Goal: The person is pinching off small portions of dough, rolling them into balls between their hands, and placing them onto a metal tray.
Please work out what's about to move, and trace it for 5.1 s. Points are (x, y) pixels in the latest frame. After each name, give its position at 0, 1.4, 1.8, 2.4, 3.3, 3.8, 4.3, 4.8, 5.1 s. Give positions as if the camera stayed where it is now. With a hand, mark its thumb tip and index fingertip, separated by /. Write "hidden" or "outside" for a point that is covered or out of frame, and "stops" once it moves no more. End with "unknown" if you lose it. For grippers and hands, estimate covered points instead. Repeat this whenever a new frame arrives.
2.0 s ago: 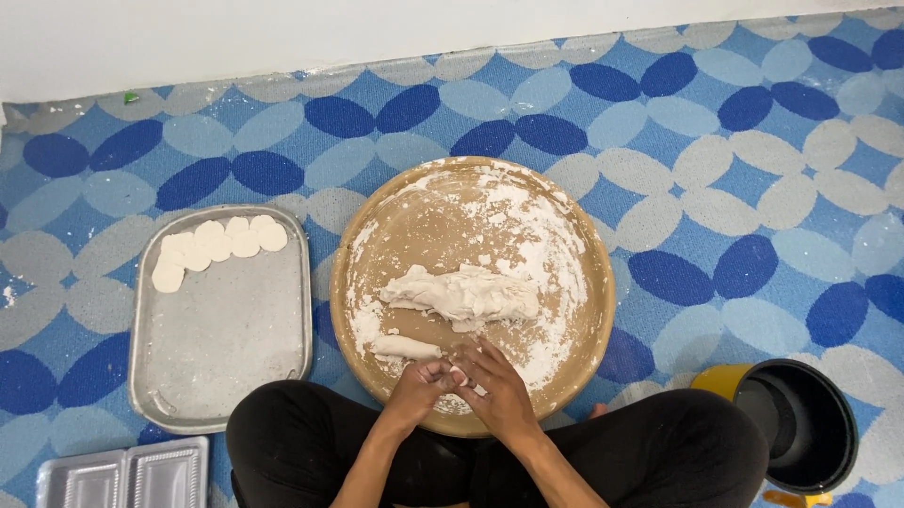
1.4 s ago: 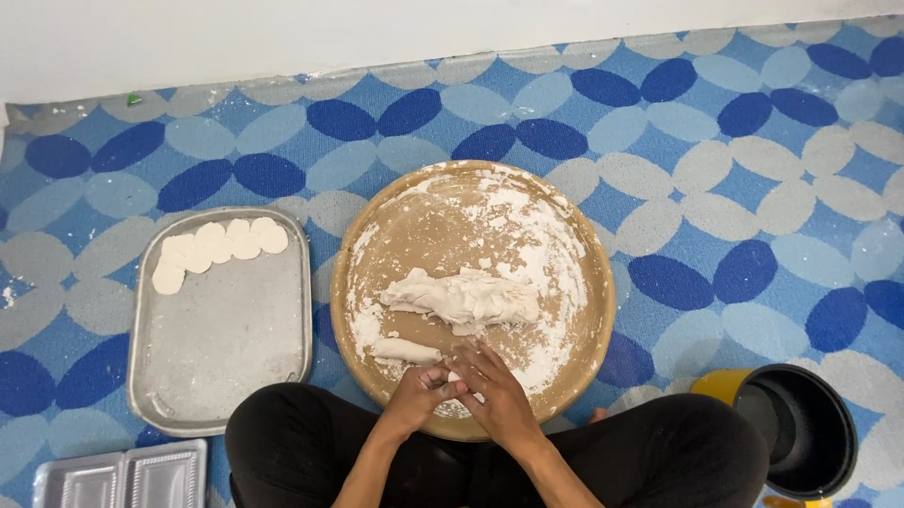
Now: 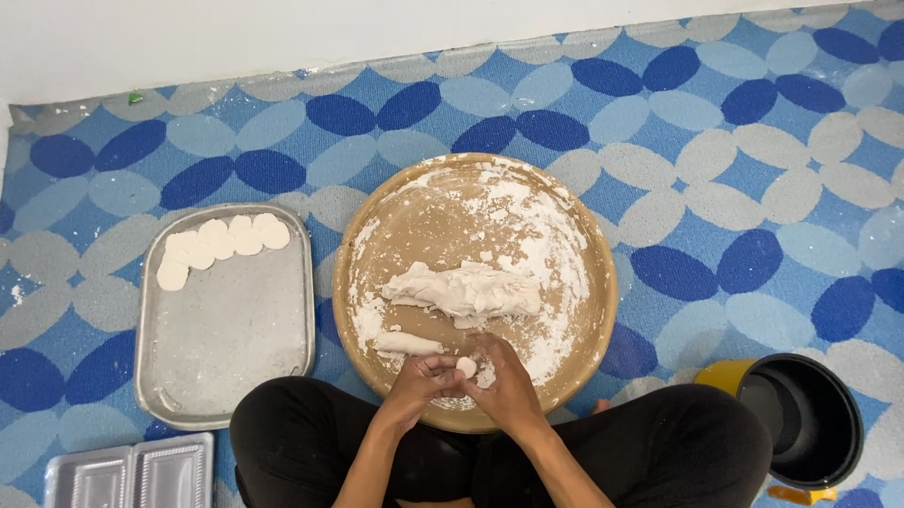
right hand: (458, 384)/(472, 336) (472, 361)/(476, 374) (471, 365)/(467, 368) (467, 367)/(469, 377) (466, 371)/(463, 360) (467, 374)/(467, 350) (463, 376)/(466, 365) (469, 369)/(470, 352) (468, 373)/(464, 362)

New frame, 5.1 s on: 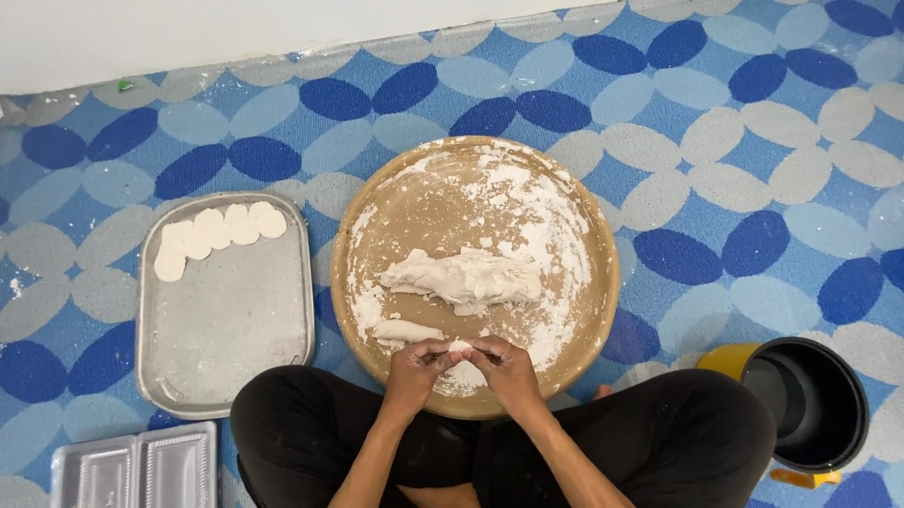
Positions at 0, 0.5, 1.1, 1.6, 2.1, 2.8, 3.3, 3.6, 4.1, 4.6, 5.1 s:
left hand: (459, 358)/(458, 349) (460, 363)/(459, 353) (466, 359)/(464, 347) (465, 369)/(470, 368) (459, 356)/(449, 341) (456, 353)/(455, 346) (454, 351)/(453, 347) (444, 343)/(442, 334) (459, 359)/(448, 338) (452, 356)/(449, 350) (451, 357)/(450, 352)
right hand: (467, 355)/(463, 344) (463, 351)/(457, 348) (461, 350)/(470, 320) (459, 361)/(459, 329) (462, 348)/(466, 335) (460, 353)/(464, 348) (463, 349)/(463, 346) (461, 350)/(463, 335) (456, 357)/(458, 347) stops

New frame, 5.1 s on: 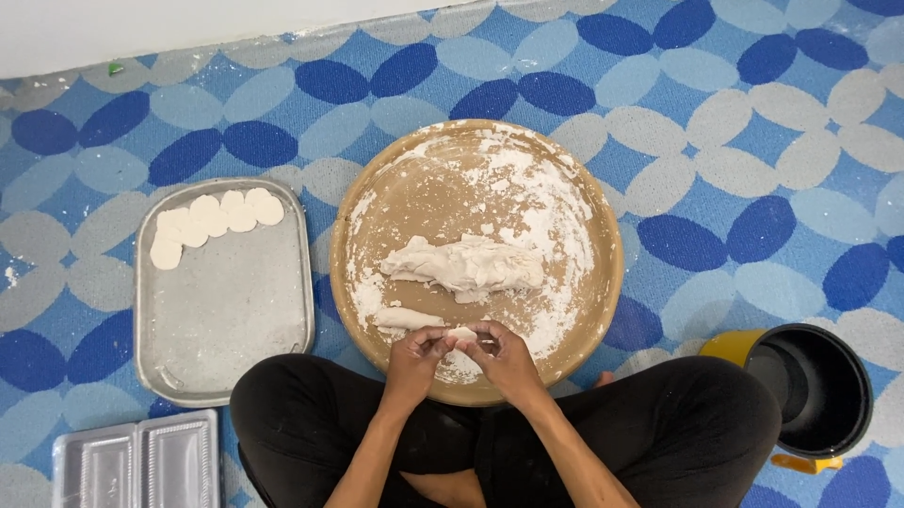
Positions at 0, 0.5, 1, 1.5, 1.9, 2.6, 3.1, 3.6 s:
small piece of white dough: (462, 334) (464, 338) (462, 340) (460, 338) (452, 339) (452, 340) (459, 336) (418, 355)
left hand: (454, 342)/(453, 336) (457, 343)/(455, 337) (461, 344)/(458, 339) (467, 349)/(455, 324) (454, 341)/(441, 321) (464, 355)/(445, 321) (462, 348)/(445, 321) (359, 319)/(436, 286)
right hand: (460, 349)/(466, 334) (462, 351)/(464, 342) (461, 347)/(465, 344) (462, 351)/(471, 328) (459, 355)/(463, 347) (468, 347)/(471, 338) (469, 341)/(471, 335) (424, 409)/(431, 356)

